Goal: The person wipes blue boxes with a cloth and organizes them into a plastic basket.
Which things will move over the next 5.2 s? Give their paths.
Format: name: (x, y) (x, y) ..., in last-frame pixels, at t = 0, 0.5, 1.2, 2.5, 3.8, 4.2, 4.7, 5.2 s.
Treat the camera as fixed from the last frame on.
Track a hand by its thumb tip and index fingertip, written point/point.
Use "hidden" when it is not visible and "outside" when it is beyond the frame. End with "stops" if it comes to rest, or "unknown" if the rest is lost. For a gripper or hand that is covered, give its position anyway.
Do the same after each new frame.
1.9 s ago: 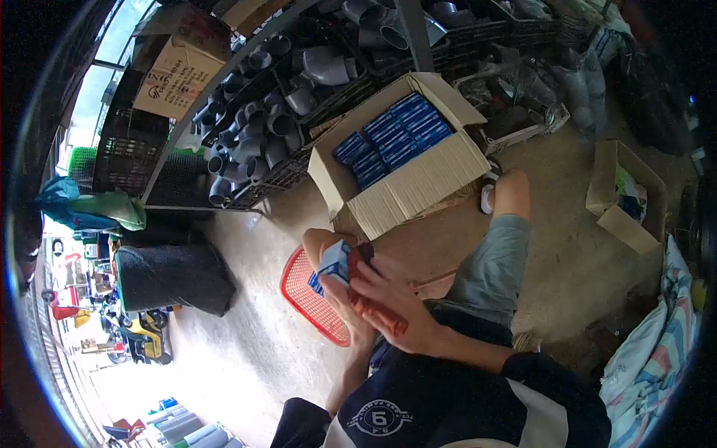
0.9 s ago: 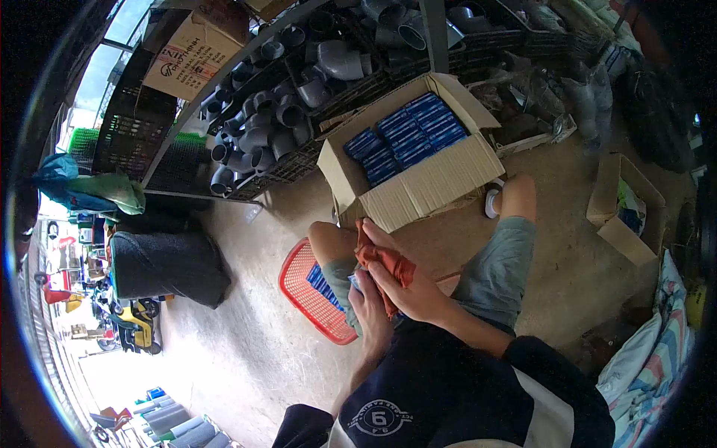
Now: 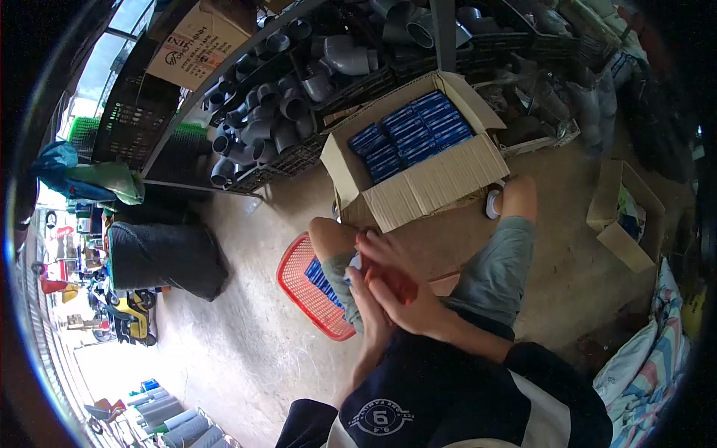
red-orange cloth: (392, 281) (410, 253) (409, 267) (434, 263) (459, 263) (439, 245) (437, 231) (442, 227)
small blue box: (360, 268) (380, 288) (360, 269) (303, 309) (355, 292) hidden hidden hidden
left hand: (344, 269)/(367, 251) (345, 295)/(368, 263) (376, 275)/(322, 250) (295, 302)/(297, 299) (366, 292)/(355, 282) (291, 274)/(291, 269) (375, 143)/(365, 122) (376, 152)/(363, 133)
right hand: (371, 283)/(368, 242) (396, 260)/(389, 234) (412, 266)/(396, 260) (436, 254)/(441, 248) (454, 255)/(468, 251) (434, 249)/(438, 250) (442, 236)/(442, 234) (447, 233)/(448, 232)

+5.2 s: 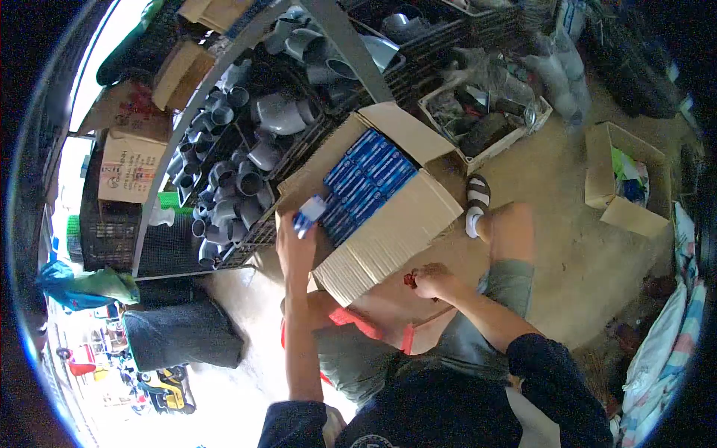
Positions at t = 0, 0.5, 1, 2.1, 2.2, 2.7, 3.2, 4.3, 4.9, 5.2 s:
red-orange cloth: (411, 279) (377, 361) (350, 369) (356, 391) (350, 397) (337, 403) (373, 364) (370, 384) (372, 393) (356, 365)
small blue box: (309, 215) (341, 371) (332, 375) (326, 367) (313, 356) (310, 357) (333, 361) (324, 368) (331, 360) (331, 369)
left hand: (313, 227)/(294, 212) (323, 370)/(332, 349) (345, 373)/(315, 348) (323, 368)/(313, 344) (296, 366)/(303, 335) (306, 370)/(312, 341) (293, 364)/(313, 331) (317, 360)/(304, 342) (288, 361)/(301, 326) (311, 379)/(325, 337)
right hand: (416, 285)/(420, 281) (359, 367)/(351, 340) (337, 379)/(329, 340) (342, 399)/(330, 360) (342, 405)/(326, 372) (329, 401)/(307, 375) (365, 368)/(358, 343) (357, 378)/(349, 349) (360, 394)/(350, 361) (333, 367)/(332, 330)

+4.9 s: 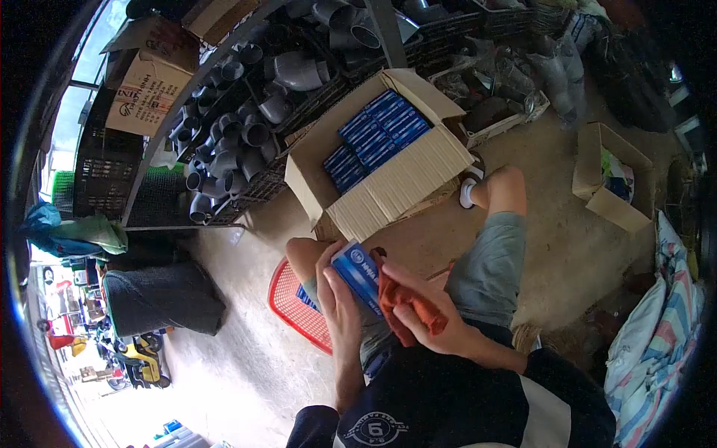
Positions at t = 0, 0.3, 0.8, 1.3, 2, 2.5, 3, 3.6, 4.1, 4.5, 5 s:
red-orange cloth: (408, 305) (392, 274) (385, 286) (397, 279) (426, 279) (388, 281) (396, 273) (359, 339) (446, 260) (447, 271) (435, 272)
small blue box: (361, 277) (361, 286) (355, 296) (342, 273) (352, 269) (367, 276) (354, 281) (301, 295) (305, 314) (340, 305) (340, 304)
left hand: (320, 272)/(327, 245) (346, 290)/(352, 256) (315, 295)/(341, 255) (354, 283)/(334, 251) (356, 284)/(337, 238) (391, 274)/(358, 249) (351, 287)/(344, 255) (285, 299)/(298, 284) (314, 314)/(304, 312) (348, 306)/(341, 298) (347, 300)/(339, 296)
right hand: (394, 308)/(387, 269) (369, 277)/(369, 238) (374, 295)/(368, 256) (392, 280)/(381, 262) (414, 302)/(408, 254) (379, 289)/(375, 254) (385, 266)/(375, 259) (361, 344)/(333, 322) (450, 255)/(449, 246) (440, 261)/(451, 257) (431, 261)/(437, 258)

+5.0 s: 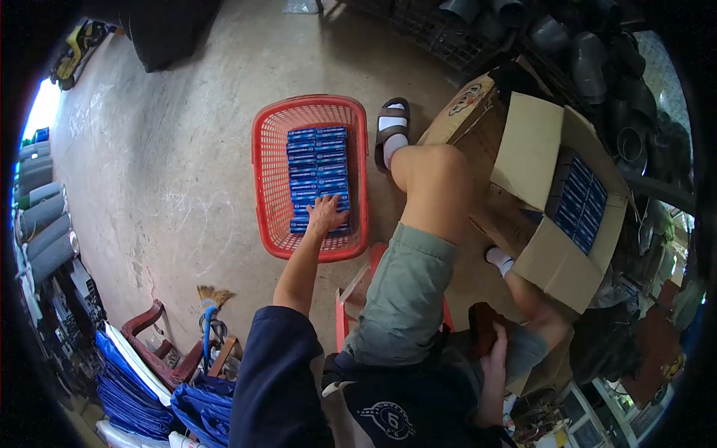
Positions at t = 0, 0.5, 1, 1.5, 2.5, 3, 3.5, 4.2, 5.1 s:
red-orange cloth: (484, 327) (488, 295) (494, 286) (496, 283) (492, 282) (541, 390) (517, 421) (536, 426) (546, 392)
small blue box: hidden hidden hidden (576, 236) (584, 256) (496, 369) (521, 370) (541, 378) (518, 395)
left hand: (346, 213)/(340, 196) (482, 224)/(493, 213) (569, 236)/(584, 224) (569, 240)/(581, 241) (608, 264)/(607, 212) (514, 352)/(517, 337) (528, 370)/(529, 350) (543, 379)/(552, 359) (538, 395)/(535, 348)
right hand: (497, 323)/(493, 316) (483, 298)/(482, 287) (495, 295)/(491, 284) (494, 294)/(493, 281) (492, 291)/(488, 277) (521, 402)/(552, 384) (518, 410)/(525, 405) (538, 420)/(546, 411) (553, 385)/(558, 373)

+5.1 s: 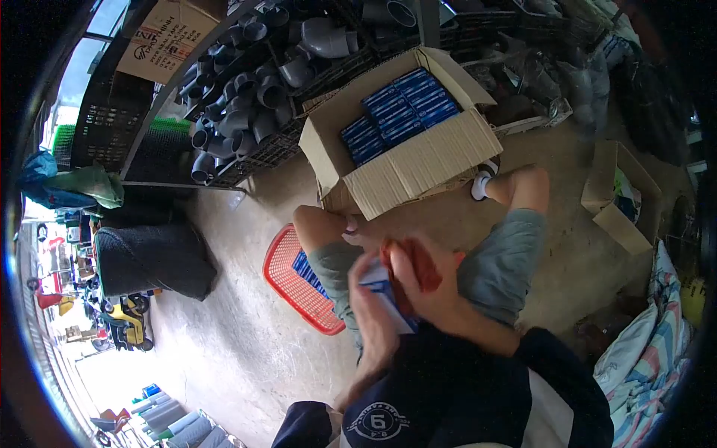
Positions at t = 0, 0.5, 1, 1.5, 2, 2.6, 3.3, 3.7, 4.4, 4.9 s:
red-orange cloth: (417, 269) (410, 307) (398, 267) (413, 286) (427, 291) (424, 257) (421, 272) (423, 248) (411, 277) (424, 268)
small blue box: (387, 293) (368, 264) (400, 309) (371, 277) (379, 268) (397, 280) (385, 278) (404, 290) (370, 280) (388, 279)
left hand: (345, 283)/(364, 253) (331, 258)/(365, 237) (347, 271)/(378, 253) (320, 268)/(351, 236) (345, 245)/(363, 234) (377, 252)/(384, 244) (348, 252)/(382, 235) (365, 268)/(387, 240) (319, 264)/(360, 231) (345, 247)/(383, 240)
right hand: (389, 262)/(391, 248) (378, 303)/(389, 289) (371, 268)/(390, 249) (394, 281)/(402, 267) (406, 288)/(411, 283) (407, 248)/(410, 228) (403, 261)/(407, 245) (404, 243)/(410, 236) (394, 266)/(399, 249) (418, 246)/(407, 252)

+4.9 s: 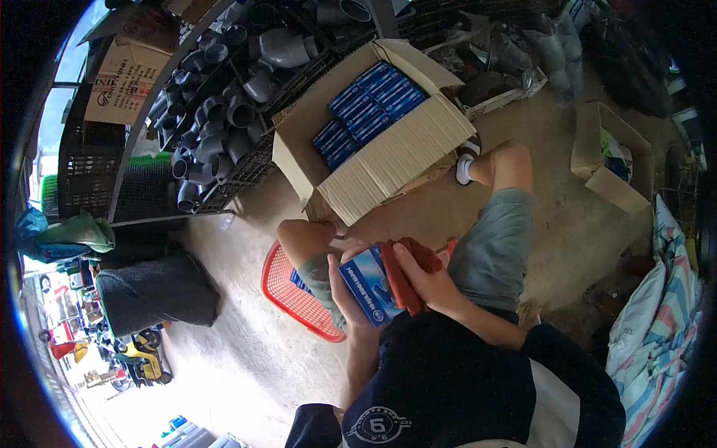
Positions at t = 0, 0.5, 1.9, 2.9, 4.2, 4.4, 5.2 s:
red-orange cloth: (408, 269) (413, 264) (461, 239) (385, 266) (438, 253) (450, 252) (418, 262)
small blue box: (372, 286) (360, 258) (379, 258) (279, 303) (334, 304) (330, 303) hidden
left hand: (324, 259)/(361, 246) (334, 283)/(325, 246) (416, 266)/(333, 227) (292, 305)/(267, 291) (341, 306)/(335, 293) (335, 304)/(328, 295) (324, 424)/(338, 415)
right hand: (397, 247)/(388, 255) (412, 235)/(389, 246) (440, 224)/(443, 225) (369, 255)/(377, 257) (424, 250)/(434, 252) (440, 247)/(448, 251) (400, 266)/(411, 258)

